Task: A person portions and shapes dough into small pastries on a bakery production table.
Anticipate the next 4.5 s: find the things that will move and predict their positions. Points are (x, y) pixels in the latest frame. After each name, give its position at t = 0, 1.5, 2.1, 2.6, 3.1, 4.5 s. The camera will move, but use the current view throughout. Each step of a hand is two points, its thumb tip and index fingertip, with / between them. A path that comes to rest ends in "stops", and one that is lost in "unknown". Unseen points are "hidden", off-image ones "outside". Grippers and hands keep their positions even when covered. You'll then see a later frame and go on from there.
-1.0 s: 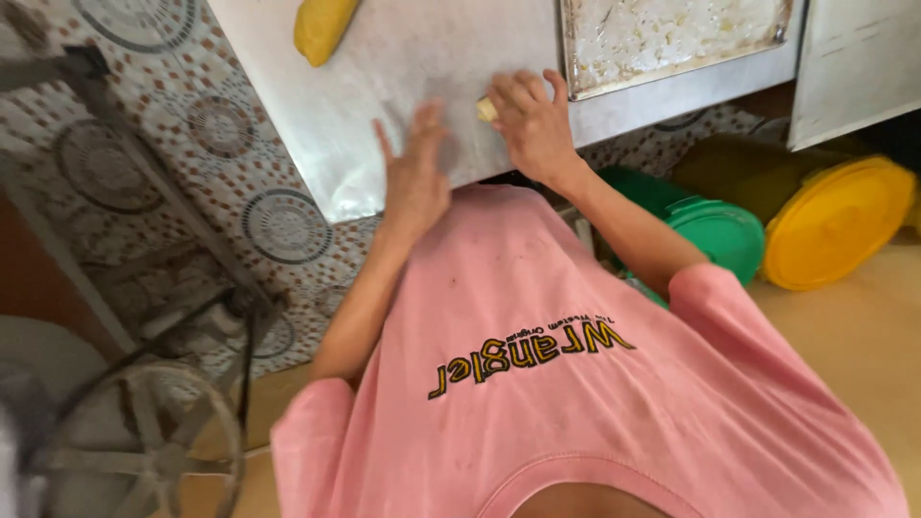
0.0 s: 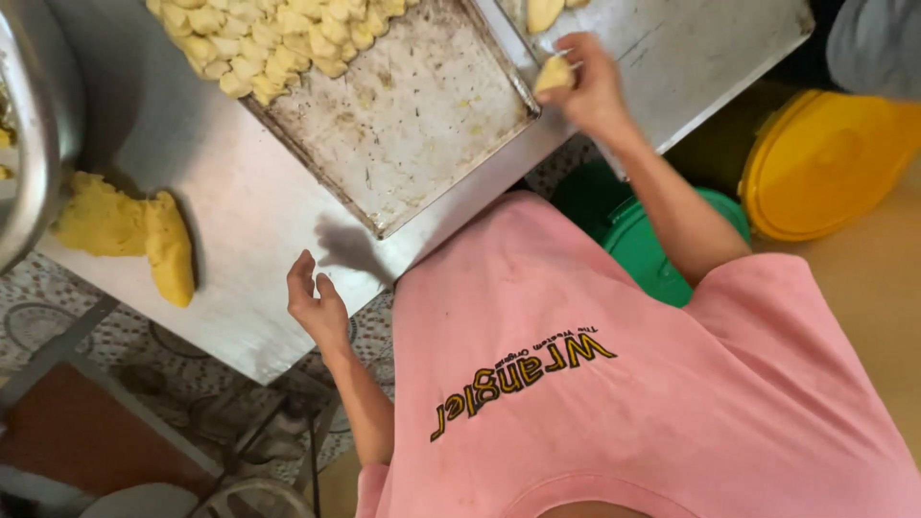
pale folded pastry: (554, 75) (562, 51) stops
long yellow filling log: (168, 248) (213, 265) (204, 271) (149, 253) stops
small yellow filling piece: hidden hidden (301, 256) (277, 277) hidden (498, 139)
left hand: (315, 278)/(303, 255) (217, 289)/(206, 278) (222, 277)/(202, 271) (171, 285)/(115, 268) (195, 395)/(192, 382) (253, 121)/(236, 111)
right hand: (526, 101)/(546, 55) (221, 277)/(220, 256) (282, 271)/(296, 239) (266, 294)/(273, 263) unknown

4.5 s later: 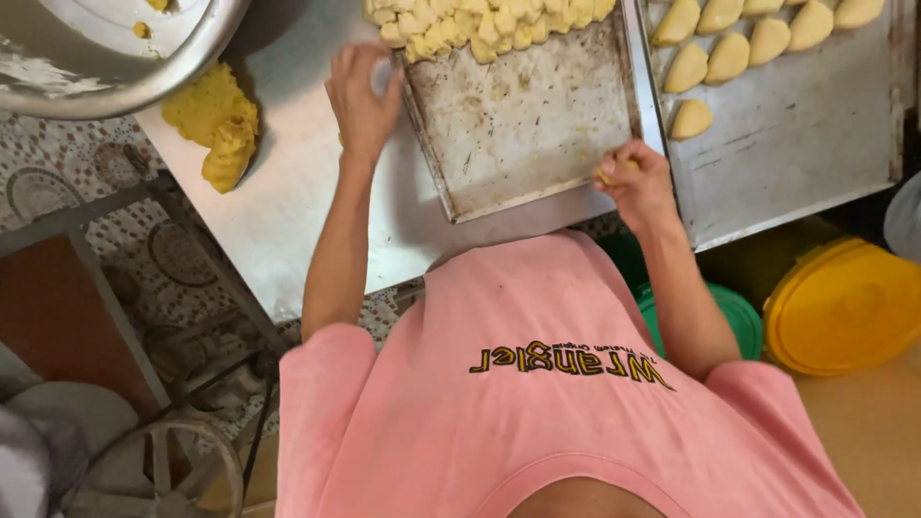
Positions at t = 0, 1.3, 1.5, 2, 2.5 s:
small yellow filling piece: (607, 174) (382, 269) (342, 304) (417, 289) (399, 261)
pale dough piece: hidden (344, 256) (317, 286) (382, 286) (363, 247)
left hand: (398, 74)/(388, 60) (343, 263)/(341, 236) (302, 282)/(328, 262) (391, 279)/(389, 282) (372, 256)/(371, 246)
right hand: (603, 168)/(621, 168) (343, 277)/(346, 250) (315, 302)/(314, 295) (383, 307)/(388, 288) (397, 277)/(399, 245)

